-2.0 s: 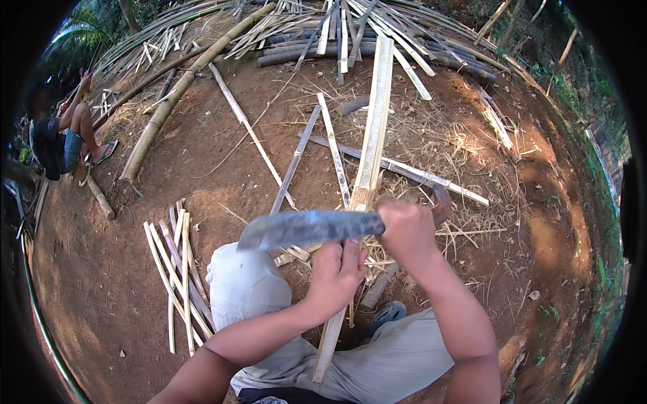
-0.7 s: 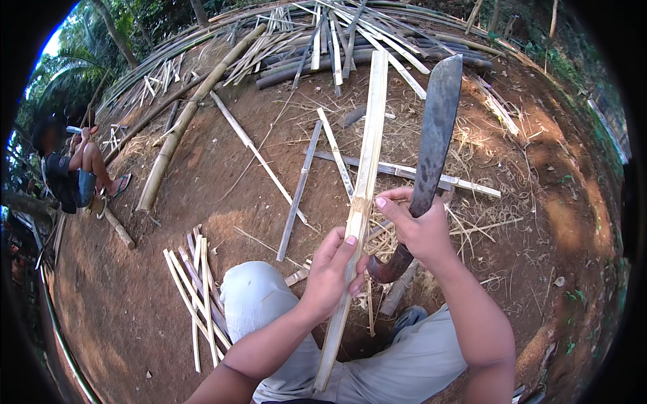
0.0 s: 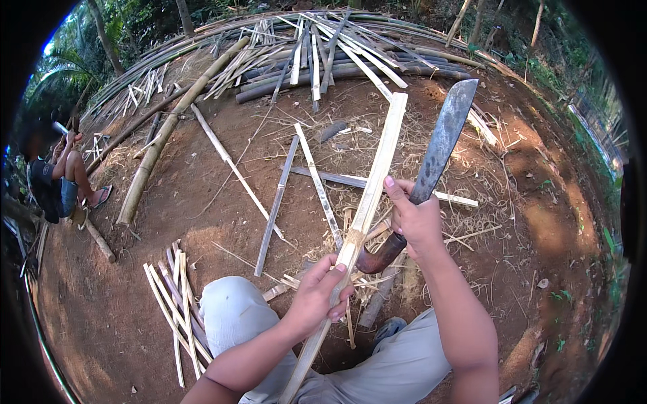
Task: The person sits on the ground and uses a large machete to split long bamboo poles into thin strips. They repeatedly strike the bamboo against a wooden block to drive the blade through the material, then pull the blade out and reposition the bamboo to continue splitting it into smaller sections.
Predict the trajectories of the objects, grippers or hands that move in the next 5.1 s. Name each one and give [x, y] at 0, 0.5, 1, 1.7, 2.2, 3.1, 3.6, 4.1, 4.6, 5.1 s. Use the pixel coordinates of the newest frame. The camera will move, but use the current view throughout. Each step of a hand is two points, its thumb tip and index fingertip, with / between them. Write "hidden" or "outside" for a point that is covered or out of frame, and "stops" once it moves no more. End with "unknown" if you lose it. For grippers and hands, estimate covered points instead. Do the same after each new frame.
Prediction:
machete with curved wooden handle: [430, 177] [445, 169] [391, 194] [319, 227] [321, 208] [340, 234] [308, 264] [334, 215] [322, 244] [324, 251]
wide split bamboo strip: [353, 244] [343, 241] [288, 223] [280, 198] [285, 203] [290, 232] [338, 194] [338, 199] [327, 200] [327, 201]
left hand: [343, 265]/[349, 267] [333, 258]/[339, 260] [286, 225]/[294, 224] [276, 224]/[278, 212] [233, 275]/[230, 271] [218, 264]/[196, 257] [325, 273]/[325, 284] [329, 270]/[327, 281] [327, 273]/[322, 285] [326, 281]/[327, 289]
right hand: [388, 180]/[385, 188] [412, 172]/[408, 184] [364, 222]/[367, 220] [305, 267]/[314, 263] [311, 255]/[322, 249] [370, 234]/[356, 210] [339, 265]/[340, 261] [360, 218]/[360, 224] [355, 226]/[355, 230] [360, 224]/[362, 228]

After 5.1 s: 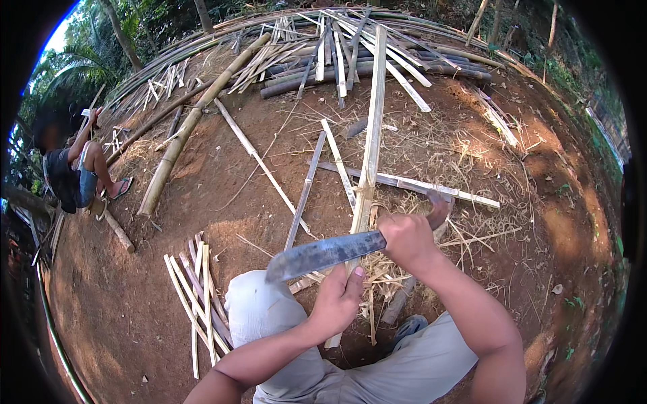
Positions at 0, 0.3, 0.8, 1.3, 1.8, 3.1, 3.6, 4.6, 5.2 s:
machete with curved wooden handle: [359, 244] [364, 234] [425, 177] [387, 196] [433, 164] [471, 174] [371, 235] [433, 161] [414, 186]
wide split bamboo strip: [365, 194] [374, 199] [388, 227] [351, 248] [359, 270] [406, 222] [376, 210] [396, 220] [394, 236]
left hand: [361, 273]/[361, 282] [367, 275]/[364, 286] [359, 304]/[354, 314] [317, 330]/[314, 342] [292, 368]/[287, 378] [387, 252]/[392, 269] [377, 245]/[378, 251] [379, 282]/[367, 285] [373, 296]/[362, 297]
right hand: [395, 218]/[397, 222] [407, 197]/[407, 204] [441, 182]/[439, 190] [415, 191]/[416, 197] [441, 189]/[441, 190] [445, 161]/[442, 177] [399, 235]/[402, 232] [445, 174]/[444, 177] [445, 182]/[445, 183]

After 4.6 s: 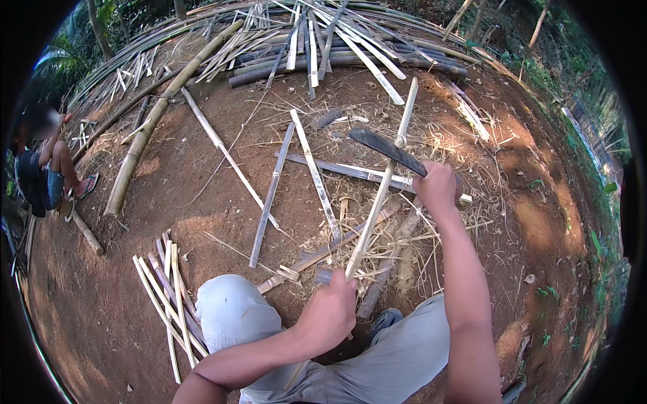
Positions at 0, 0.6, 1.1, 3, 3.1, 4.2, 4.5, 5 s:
machete with curved wooden handle: [406, 161] [386, 186] [453, 162] [446, 162] [437, 161] [323, 242] [415, 148] [408, 160]
wide split bamboo strip: [370, 224] [368, 240] [375, 271] [368, 266] [370, 256] [333, 227] [356, 251] [334, 203]
left hand: [354, 287]/[342, 291] [349, 302]/[337, 303] [351, 323]/[341, 321] [353, 295]/[346, 305] [352, 295]/[345, 305] [331, 252]/[339, 262] [346, 281]/[350, 291] [325, 226]/[347, 235]
right hand: [418, 175]/[417, 178] [418, 182]/[418, 183] [446, 192]/[447, 191] [452, 188]/[458, 194] [448, 189]/[455, 195] [378, 239]/[386, 236] [425, 175]/[429, 183] [417, 194]/[425, 201]

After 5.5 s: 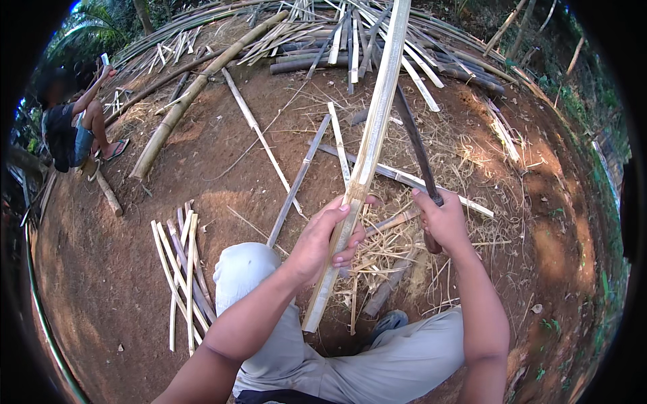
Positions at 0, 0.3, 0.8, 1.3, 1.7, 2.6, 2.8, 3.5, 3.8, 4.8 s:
machete with curved wooden handle: [425, 167] [429, 146] [428, 150] [383, 183] [379, 183] [428, 159] [337, 241] [382, 186] [338, 224] [400, 167]
wide split bamboo strip: [362, 174] [355, 176] [394, 213] [374, 181] [375, 193] [414, 192] [382, 184] [385, 195] [380, 181] [397, 182]
left hand: [348, 208]/[370, 202] [348, 209]/[367, 202] [382, 258]/[384, 269] [370, 251]/[362, 245] [373, 271]/[366, 265] [369, 287]/[362, 282] [373, 266]/[362, 264] [370, 273]/[359, 269] [365, 247]/[362, 251] [365, 253]/[361, 230]
right hand: [414, 193]/[417, 205] [413, 188]/[406, 200] [408, 181]/[410, 199] [413, 222]/[421, 229] [416, 220]/[420, 223] [442, 202]/[447, 211] [394, 233]/[406, 236] [416, 216]/[424, 220] [389, 233]/[394, 232] [430, 205]/[435, 210]

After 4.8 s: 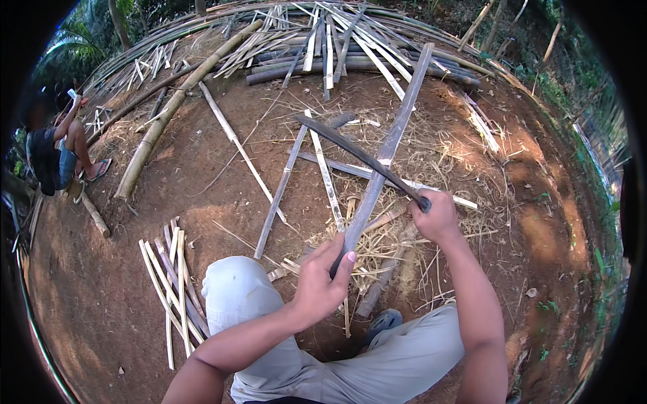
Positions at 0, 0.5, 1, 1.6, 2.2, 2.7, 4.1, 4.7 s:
machete with curved wooden handle: [379, 168] [359, 199] [439, 154] [418, 162] [495, 183] [497, 162] [443, 172] [428, 172]
wide split bamboo strip: [376, 184] [365, 187] [394, 206] [388, 206] [440, 224] [427, 218] [287, 221] [276, 230]
left hand: [351, 255]/[345, 234] [352, 258]/[345, 241] [352, 279]/[348, 257] [348, 282]/[345, 256] [363, 294]/[365, 266] [375, 285]/[365, 266] [269, 184]/[293, 182] [264, 184]/[290, 182]
right hand: [412, 202]/[417, 207] [403, 218]/[413, 221] [443, 189]/[445, 198] [437, 195]/[443, 202] [480, 194]/[475, 202] [471, 170]/[474, 180] [430, 182]/[418, 187] [415, 185]/[407, 193]

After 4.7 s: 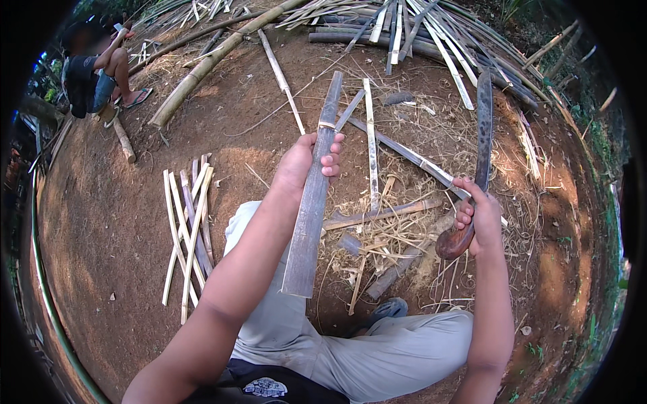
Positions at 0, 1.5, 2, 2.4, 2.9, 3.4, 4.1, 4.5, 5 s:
machete with curved wooden handle: [482, 170] [359, 193] [386, 188] [397, 182] [477, 145] [370, 186] [371, 192] [375, 186] [381, 188]
wide split bamboo strip: [316, 184] [404, 157] [408, 160] [390, 168] [401, 172] [399, 168] [399, 160] [386, 165] [402, 171]
left hand: [316, 133]/[343, 138] [384, 197]/[386, 172] [388, 205]/[390, 195] [383, 192]/[387, 187] [390, 194]/[395, 194] [401, 199]/[406, 193] [401, 197]/[386, 205] [388, 183]/[380, 210] [398, 201]/[390, 223]
right hand: [467, 178]/[456, 184] [425, 215]/[438, 218] [446, 200]/[453, 199] [442, 208]/[452, 214] [483, 188]/[486, 201] [421, 217]/[432, 216] [429, 191]/[436, 190] [430, 210]/[438, 211] [436, 197]/[443, 196]

